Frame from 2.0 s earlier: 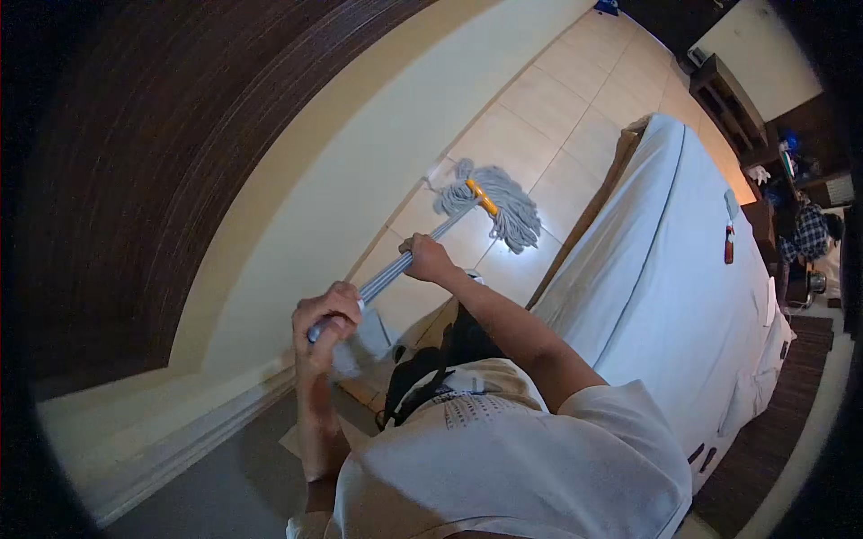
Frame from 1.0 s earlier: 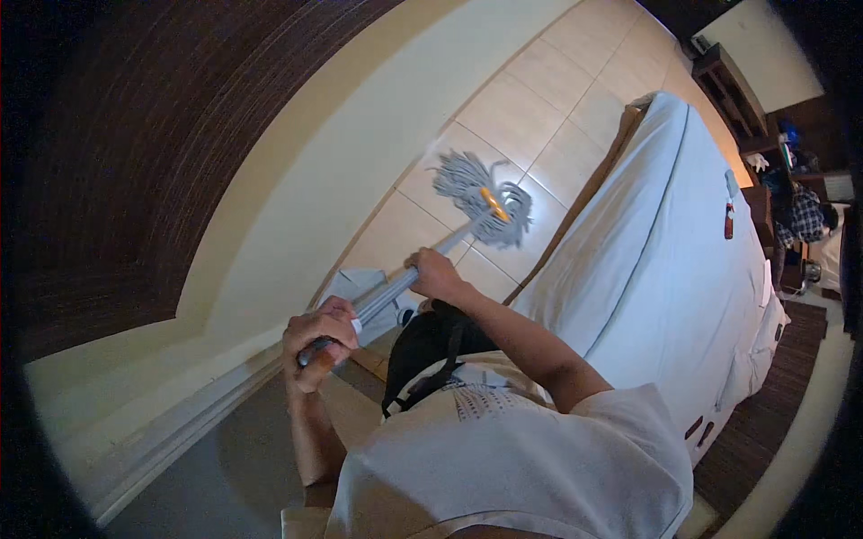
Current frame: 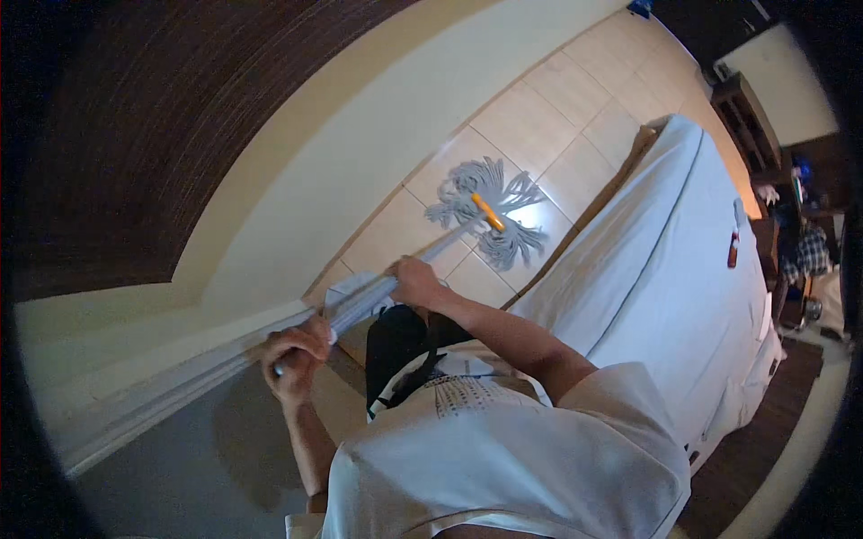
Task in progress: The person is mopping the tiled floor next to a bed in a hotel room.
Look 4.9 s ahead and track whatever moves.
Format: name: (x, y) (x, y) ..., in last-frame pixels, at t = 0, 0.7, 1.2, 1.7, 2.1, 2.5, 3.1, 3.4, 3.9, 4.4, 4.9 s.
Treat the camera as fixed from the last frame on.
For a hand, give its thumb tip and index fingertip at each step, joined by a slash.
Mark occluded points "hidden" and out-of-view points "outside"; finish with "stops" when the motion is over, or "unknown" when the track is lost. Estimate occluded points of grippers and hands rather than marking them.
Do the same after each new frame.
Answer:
grey string mop with orange clamp: (431, 251) (382, 262) (392, 250) (574, 184) (553, 158) (597, 137) (572, 72) (601, 58) (567, 135) (623, 118) (655, 96)
left hand: (305, 357)/(320, 355) (276, 393)/(282, 389) (295, 389)/(306, 389) (540, 213)/(538, 224) (610, 212)/(597, 214) (585, 153)/(579, 158) (628, 81)/(629, 88) (634, 85)/(636, 87) (652, 199)/(643, 198) (720, 147)/(710, 142) (691, 128)/(691, 128)
right hand: (395, 294)/(392, 278) (361, 307)/(363, 294) (366, 309)/(362, 295) (522, 225)/(520, 218) (491, 213)/(484, 202) (549, 180)/(547, 174) (541, 135)/(537, 133) (577, 105)/(574, 101) (541, 211)/(532, 201) (584, 186)/(578, 178) (623, 137)/(622, 131)

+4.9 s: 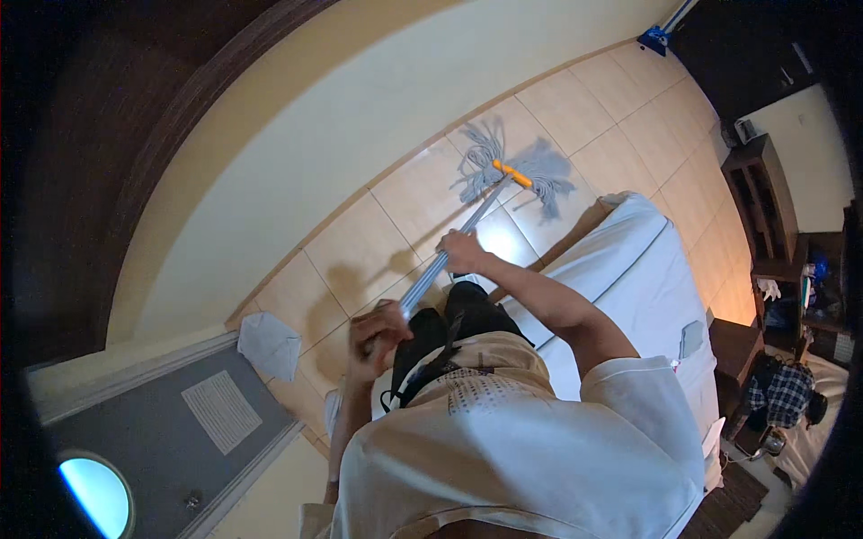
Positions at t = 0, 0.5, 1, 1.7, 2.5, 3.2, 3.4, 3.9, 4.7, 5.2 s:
grey string mop with orange clamp: (472, 222) (332, 306) (464, 246) (309, 320) (407, 226) (302, 320) (354, 257) (432, 197) (312, 295) (466, 162)
left hand: (390, 336)/(395, 334) (231, 448)/(240, 445) (351, 334)/(354, 327) (226, 467)/(224, 436) (318, 324)/(322, 323) (244, 443)/(252, 445) (279, 371)/(283, 379) (346, 289)/(351, 290) (233, 424)/(237, 425) (397, 239)/(406, 239)
right hand: (439, 266)/(444, 257) (312, 358)/(311, 351) (424, 286)/(427, 269) (303, 365)/(305, 359) (380, 268)/(376, 261) (302, 361)/(305, 357) (343, 303)/(342, 296) (406, 239)/(410, 220) (304, 341)/(307, 333) (449, 198)/(449, 184)

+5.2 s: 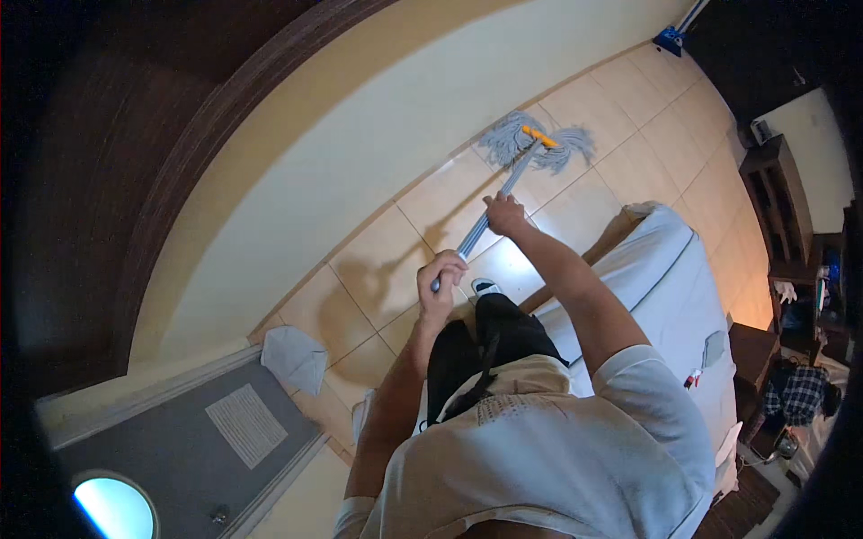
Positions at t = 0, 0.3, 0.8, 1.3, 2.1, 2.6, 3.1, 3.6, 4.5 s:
grey string mop with orange clamp: (508, 186) (438, 243) (373, 319) (399, 276) (430, 283) (385, 319) (384, 310) (427, 262) (436, 231)
left hand: (446, 273)/(455, 273) (329, 357)/(337, 356) (257, 448)/(258, 441) (341, 392)/(334, 390) (354, 409)/(362, 413) (288, 450)/(295, 454) (265, 437)/(271, 441) (335, 382)/(341, 380) (357, 346)/(363, 354)
right hand: (486, 219)/(486, 204) (404, 282)/(406, 275) (350, 362)/(351, 357) (392, 319)/(394, 312) (420, 325)/(416, 316) (365, 357)/(365, 350) (357, 356)/(355, 345) (402, 306)/(409, 297) (414, 273)/(417, 264)

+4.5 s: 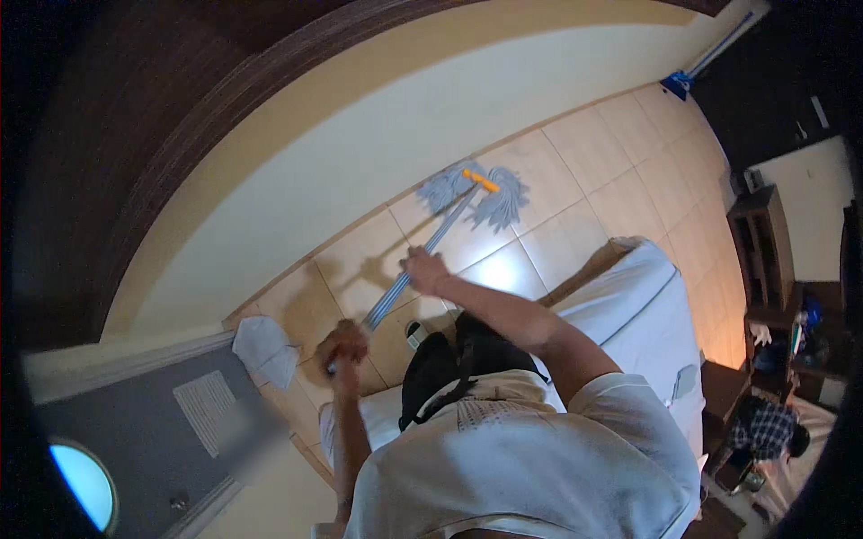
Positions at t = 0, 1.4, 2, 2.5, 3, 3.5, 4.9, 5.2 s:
grey string mop with orange clamp: (434, 240) (439, 260) (323, 346) (436, 250) (336, 343) (408, 287) (433, 264) (335, 345)
left hand: (347, 345)/(352, 353) (346, 374)/(358, 373) (272, 489)/(279, 476) (356, 373)/(363, 373) (264, 477)/(269, 477) (303, 407)/(308, 404) (333, 374)/(337, 375) (253, 486)/(261, 486)
right hand: (404, 279)/(408, 270) (418, 299)/(412, 294) (315, 392)/(310, 389) (411, 297)/(404, 293) (316, 383)/(310, 382) (374, 328)/(365, 321) (407, 305)/(401, 302) (316, 387)/(309, 387)

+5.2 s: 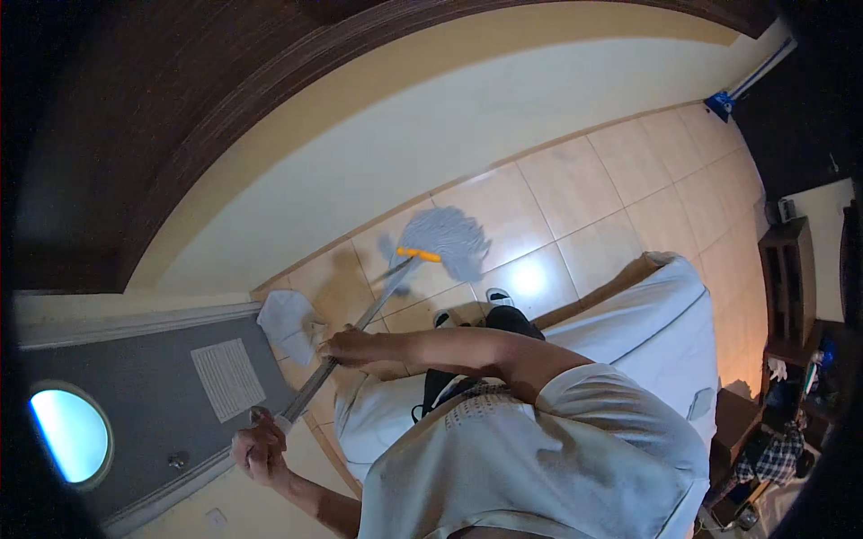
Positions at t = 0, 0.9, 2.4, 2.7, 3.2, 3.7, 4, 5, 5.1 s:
grey string mop with orange clamp: (367, 317) (457, 259) (595, 234) (621, 225) (627, 162) (631, 135) (653, 129) (591, 187) (576, 202)
left hand: (258, 445)/(266, 447) (345, 359)/(354, 364) (536, 266)/(538, 265) (583, 241)/(586, 249) (630, 197)/(631, 201) (625, 163)/(627, 166) (659, 151)/(662, 153) (599, 242)/(588, 248) (615, 285)/(593, 284)
right hand: (338, 360)/(332, 360) (429, 296)/(419, 293) (530, 250)/(525, 243) (558, 241)/(552, 234) (577, 189)/(575, 180) (589, 165)/(587, 162) (613, 157)/(612, 154) (537, 234)/(532, 233) (519, 259)/(512, 258)

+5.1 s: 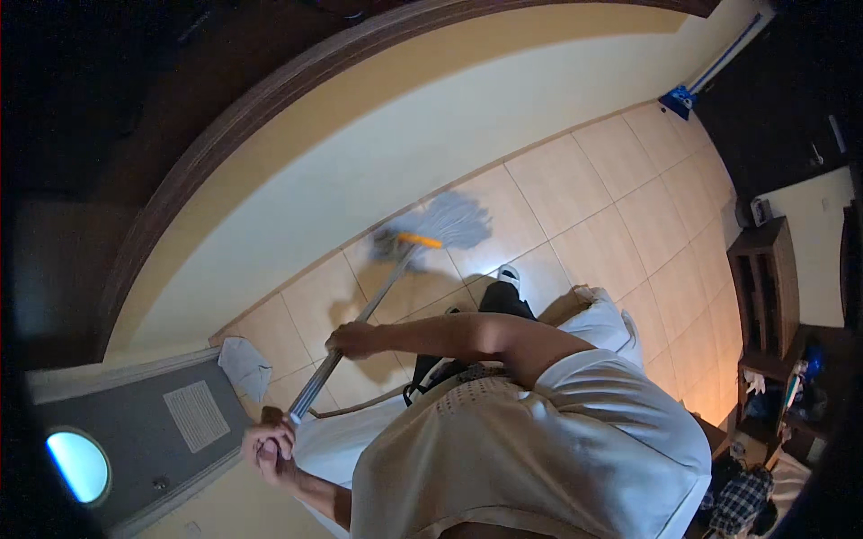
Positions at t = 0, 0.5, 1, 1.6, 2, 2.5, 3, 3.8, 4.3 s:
grey string mop with orange clamp: (368, 310) (425, 262) (568, 172) (428, 280) (411, 291) (531, 183) (562, 171) (379, 293) (503, 201)
left hand: (266, 445)/(278, 432) (320, 386)/(321, 378) (523, 226)/(531, 227) (307, 402)/(316, 394) (304, 429)/(305, 419) (467, 234)/(469, 250) (524, 199)/(530, 209) (265, 419)/(271, 414) (417, 262)/(416, 268)
right hand: (345, 351)/(339, 350) (385, 308)/(378, 306) (532, 211)/(524, 206) (392, 325)/(384, 324) (377, 333)/(370, 334) (493, 227)/(486, 211) (521, 210)/(524, 185) (338, 348)/(341, 337) (449, 242)/(451, 236)

